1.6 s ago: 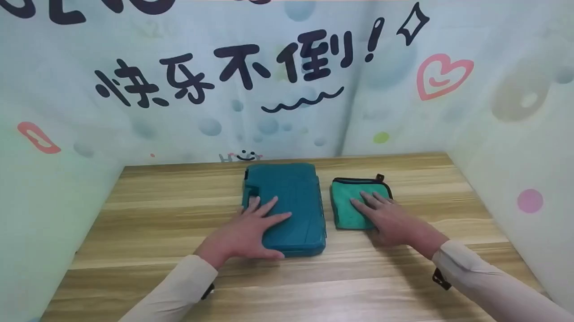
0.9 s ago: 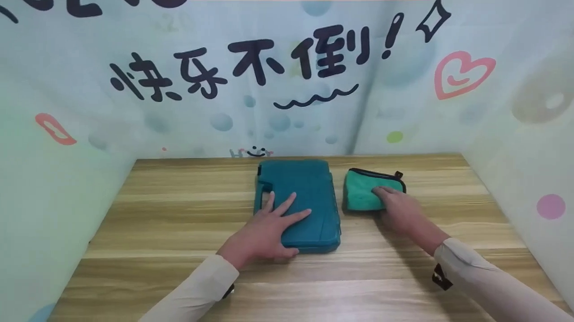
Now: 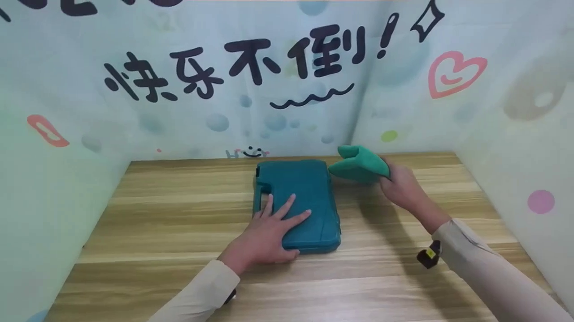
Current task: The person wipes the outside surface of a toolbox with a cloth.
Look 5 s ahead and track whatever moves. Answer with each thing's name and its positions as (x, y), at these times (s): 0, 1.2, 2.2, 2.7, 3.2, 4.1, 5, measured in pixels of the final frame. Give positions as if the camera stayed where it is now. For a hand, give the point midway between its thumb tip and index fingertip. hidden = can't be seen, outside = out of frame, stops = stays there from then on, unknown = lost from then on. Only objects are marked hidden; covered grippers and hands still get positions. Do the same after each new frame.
green cloth with black trim: (362, 166) (319, 170) (320, 170) (321, 184) (322, 195) (314, 168) (286, 169)
right hand: (377, 161) (322, 166) (324, 163) (324, 182) (323, 195) (310, 167) (280, 169)

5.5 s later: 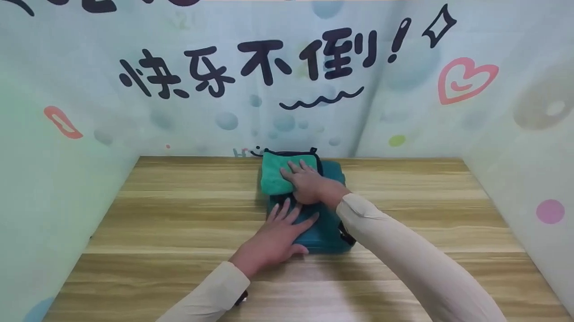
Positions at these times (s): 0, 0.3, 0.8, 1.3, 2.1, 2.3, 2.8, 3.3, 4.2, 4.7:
green cloth with black trim: (291, 174) (285, 186) (281, 197) (281, 200) (293, 195) (309, 189) (316, 187) (315, 187) (320, 183) (323, 191)
left hand: (312, 226) (312, 228) (308, 227) (308, 228) (308, 226) (308, 226) (298, 222) (289, 218) unknown
right hand: (285, 173) (280, 187) (279, 202) (284, 204) (304, 195) (318, 190) (323, 187) (322, 187) (327, 183) (329, 194)

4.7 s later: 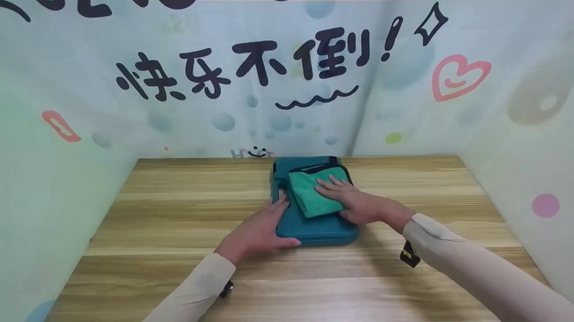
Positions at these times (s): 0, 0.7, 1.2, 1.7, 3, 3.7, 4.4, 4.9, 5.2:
green cloth with black trim: (320, 190) (324, 214) (321, 215) (303, 221) (323, 223) (337, 204) (348, 174) (342, 159) (341, 160)
right hand: (326, 192) (334, 215) (327, 217) (303, 223) (325, 226) (343, 205) (348, 170) (341, 155) (339, 157)

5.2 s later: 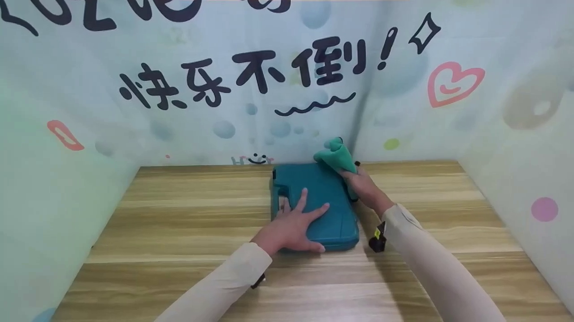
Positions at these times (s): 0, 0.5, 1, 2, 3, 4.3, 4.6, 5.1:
green cloth with black trim: (340, 163) (347, 170) (354, 189) (359, 205) (348, 170) (355, 188) (358, 198) (350, 203)
right hand: (338, 160) (343, 169) (349, 190) (354, 206) (345, 170) (350, 193) (352, 203) (348, 203)

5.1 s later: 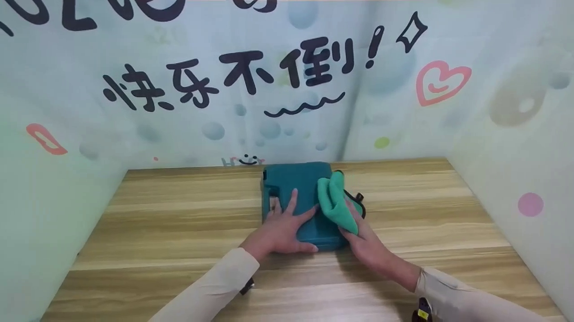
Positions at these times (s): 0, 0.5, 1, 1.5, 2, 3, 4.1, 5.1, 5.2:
green cloth with black trim: (340, 205) (326, 233) (319, 257) (303, 263) (272, 270) (289, 270) (332, 264) (267, 271) (267, 272)
left hand: (316, 221) (298, 223) (293, 218) (294, 211) (290, 210) unknown
right hand: (338, 205) (333, 233) (319, 261) (303, 264) (268, 266) (289, 267) (331, 263) (264, 266) (266, 267)

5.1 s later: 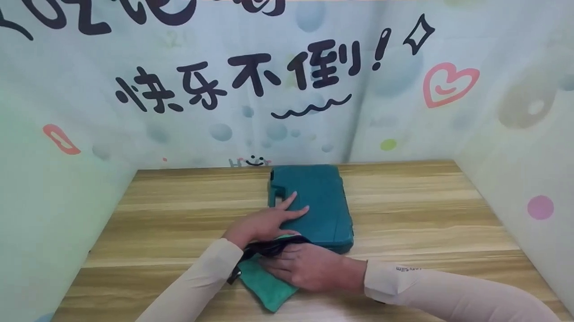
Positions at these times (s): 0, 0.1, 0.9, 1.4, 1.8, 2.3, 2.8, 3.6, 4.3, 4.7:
green cloth with black trim: (274, 271) (274, 272) (319, 268) (343, 267) (328, 268) (276, 271) (280, 272) (338, 266) (379, 202) (387, 165)
right hand: (270, 266) (272, 266) (318, 266) (344, 264) (327, 266) (276, 267) (281, 266) (337, 264) (383, 195) (391, 155)

